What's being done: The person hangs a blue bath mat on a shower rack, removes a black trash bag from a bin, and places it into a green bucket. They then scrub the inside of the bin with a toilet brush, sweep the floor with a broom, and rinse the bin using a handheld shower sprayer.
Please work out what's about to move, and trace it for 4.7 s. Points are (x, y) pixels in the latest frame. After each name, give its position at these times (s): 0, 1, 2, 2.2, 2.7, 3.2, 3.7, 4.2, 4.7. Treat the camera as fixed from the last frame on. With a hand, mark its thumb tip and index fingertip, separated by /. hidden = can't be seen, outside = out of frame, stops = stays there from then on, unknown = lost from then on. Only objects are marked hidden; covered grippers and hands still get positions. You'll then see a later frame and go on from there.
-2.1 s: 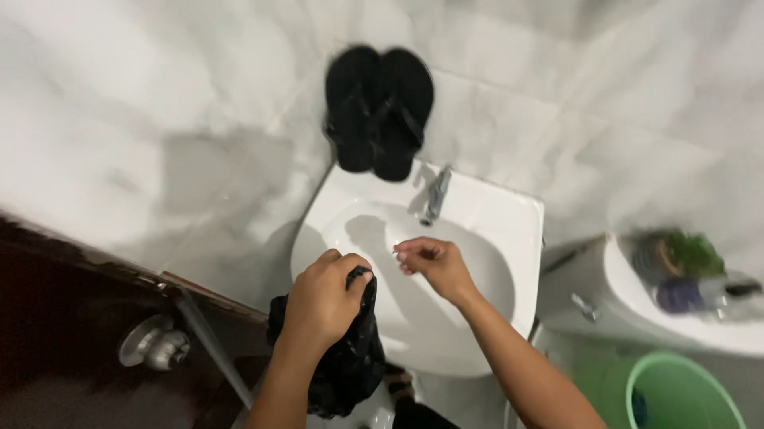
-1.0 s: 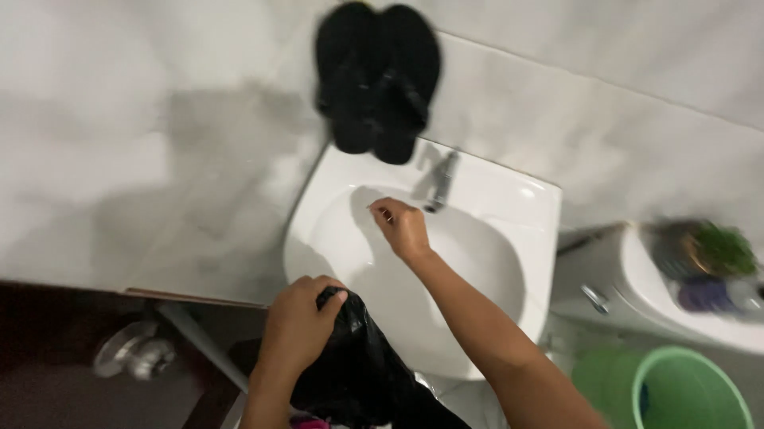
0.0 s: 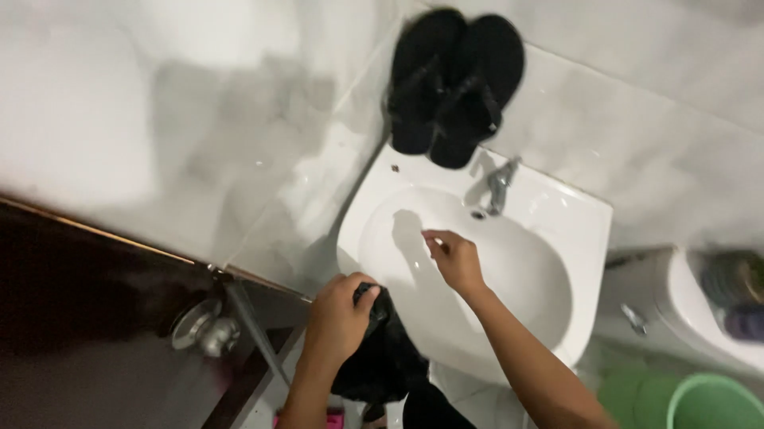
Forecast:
black trash bag: (380, 352) outside outside outside outside outside outside stops
left hand: (374, 296)/(373, 290) outside outside outside outside outside outside stops
right hand: (429, 244)/(425, 236) outside outside outside outside outside outside outside outside

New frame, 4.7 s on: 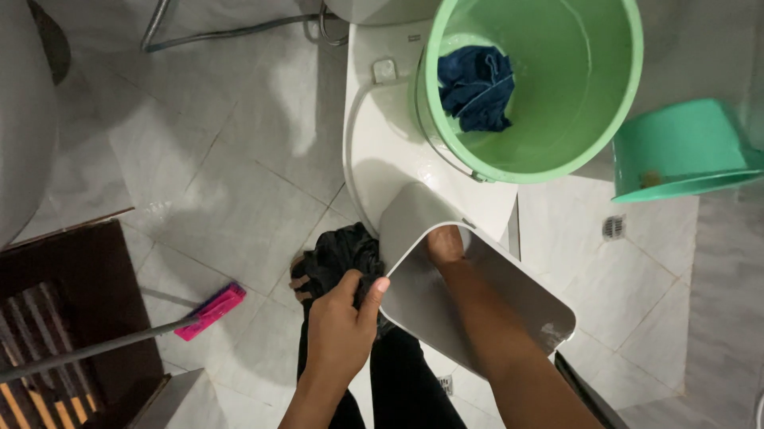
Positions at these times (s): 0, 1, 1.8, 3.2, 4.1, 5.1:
black trash bag: (344, 262) (340, 266) (226, 365) outside (177, 211) (504, 125)
gray trash bin: (468, 279) (470, 283) (434, 315) (434, 315) (410, 294) (450, 379)
left hand: (384, 285)/(367, 304) (380, 293)/(364, 295) (121, 349)/(161, 354) outside outside/(4, 149) (460, 115)/(500, 55)
right hand: (436, 254)/(437, 245) (434, 235)/(434, 226) (247, 341)/(239, 330) (166, 315)/(173, 273) (471, 288)/(475, 262) (535, 300)/(540, 264)

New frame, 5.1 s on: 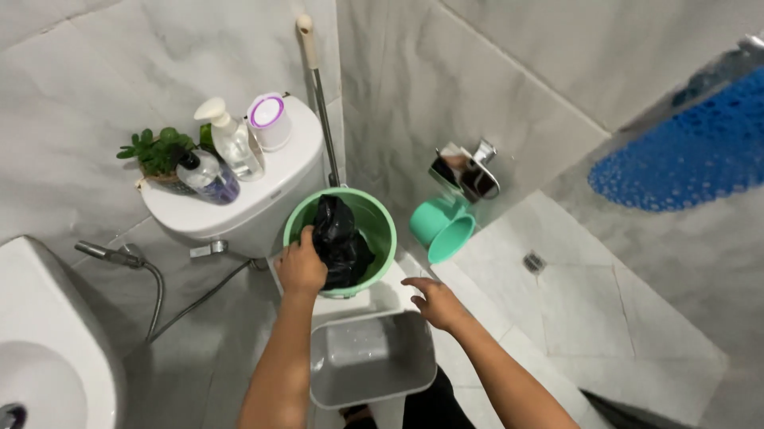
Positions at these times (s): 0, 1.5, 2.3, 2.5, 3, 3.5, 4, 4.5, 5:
black trash bag: (339, 244) (318, 264) (319, 266) (321, 264) (336, 228) stops
gray trash bin: (372, 357) (372, 357) (372, 357) (372, 357) (372, 357) (384, 347) (363, 327) (365, 326) (368, 333)
white toilet brush with gray bristles: hidden hidden (357, 182) (359, 180) (379, 170) (326, 347) (357, 354) (400, 334) (379, 345)
left hand: (313, 256)/(310, 228) (339, 204)/(333, 207) (345, 205)/(338, 202) (347, 205)/(336, 191) (368, 217)/(384, 226) (353, 383)/(344, 351) (347, 385)/(345, 382) (398, 358)/(397, 361) (380, 366)/(380, 369)
right hand: (416, 299)/(404, 282) (355, 199)/(349, 195) (355, 191)/(356, 185) (361, 176)/(365, 171) (413, 199)/(420, 189) (421, 362)/(420, 314) (426, 330)/(434, 296) (421, 329)/(423, 289) (418, 335)/(422, 295)

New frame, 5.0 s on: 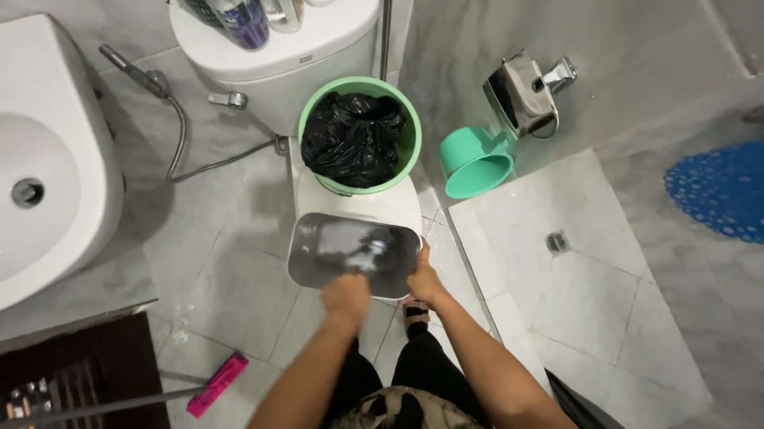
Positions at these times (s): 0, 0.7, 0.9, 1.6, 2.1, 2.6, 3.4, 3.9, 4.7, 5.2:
gray trash bin: (356, 255) (362, 255) (367, 259) (365, 254) (360, 259) (361, 258) (368, 278) (379, 255) (395, 253) (394, 260)
white toilet brush with gray bristles: (362, 269) (369, 259) (343, 253) (344, 259) (333, 267) (338, 275) (268, 279) (322, 291) (384, 296) (337, 278)
left hand: (355, 288)/(354, 291) (345, 272)/(346, 281) (329, 270)/(327, 281) (331, 276)/(331, 283) (328, 283)/(331, 293) (321, 290)/(312, 286) (216, 331)/(219, 316) (306, 342)/(305, 317) (357, 348)/(355, 320) (347, 329)/(339, 308)
right hand: (402, 273)/(421, 238) (403, 273)/(424, 238) (409, 268)/(430, 239) (415, 264)/(428, 229) (407, 269)/(420, 231) (411, 263)/(433, 234) (415, 294)/(424, 290) (401, 296)/(407, 275) (430, 284)/(425, 274) (426, 294)/(426, 285)

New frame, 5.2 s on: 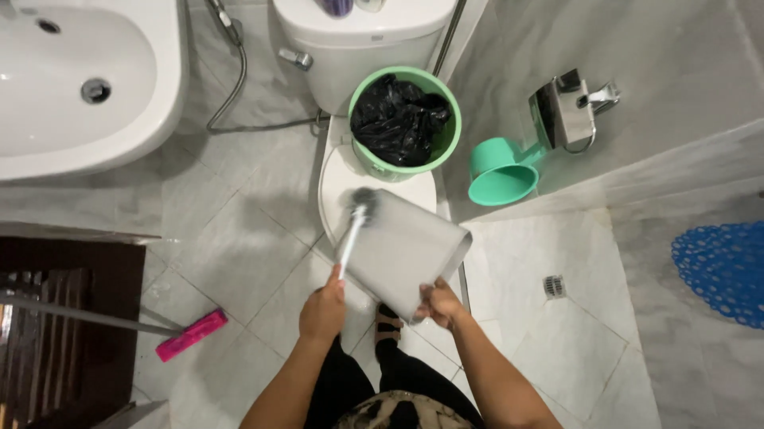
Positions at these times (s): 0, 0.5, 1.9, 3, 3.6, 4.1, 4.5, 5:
gray trash bin: (402, 251) (409, 245) (405, 253) (397, 263) (405, 243) (402, 244) (399, 232) (403, 232)
white toilet brush with gray bristles: (350, 243) (378, 280) (355, 253) (326, 264) (350, 260) (347, 254) (324, 244) (381, 271)
left hand: (345, 291)/(343, 273) (336, 315)/(340, 292) (344, 292)/(347, 272) (309, 300)/(307, 286) (323, 308)/(319, 296) (325, 305)/(321, 287) (323, 299)/(315, 282) (347, 310)/(341, 288)
right hand: (424, 289)/(426, 283) (436, 273)/(433, 271) (430, 284)/(433, 271) (446, 225)/(446, 241) (453, 228)/(440, 234) (438, 243)/(429, 248) (430, 268)/(440, 244) (430, 269)/(446, 254)

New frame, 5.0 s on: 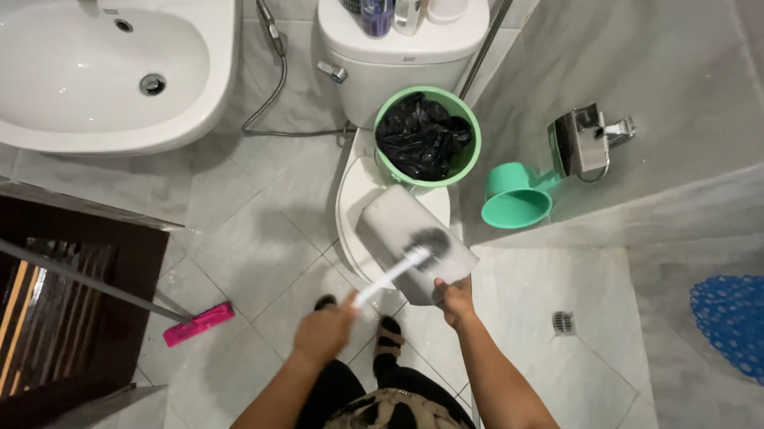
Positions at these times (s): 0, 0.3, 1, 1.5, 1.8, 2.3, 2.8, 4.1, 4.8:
gray trash bin: (414, 242) (413, 242) (409, 238) (408, 242) (417, 244) (413, 248) (409, 246) (391, 259) (415, 242)
white toilet brush with gray bristles: (389, 276) (389, 279) (286, 247) (338, 248) (390, 277) (383, 261) (378, 254) (376, 293) (355, 282)
left hand: (352, 311)/(349, 289) (353, 314)/(355, 293) (279, 291)/(276, 281) (317, 295)/(316, 280) (352, 319)/(351, 297) (353, 307)/(349, 285) (354, 305)/(352, 290) (340, 332)/(338, 321) (334, 319)/(330, 306)
right hand: (437, 280)/(454, 268) (430, 271)/(450, 273) (435, 273)/(443, 275) (448, 256)/(441, 252) (482, 238)/(454, 237) (496, 232)/(446, 229) (468, 234)/(452, 235) (450, 255)/(431, 256) (430, 291)/(443, 265)

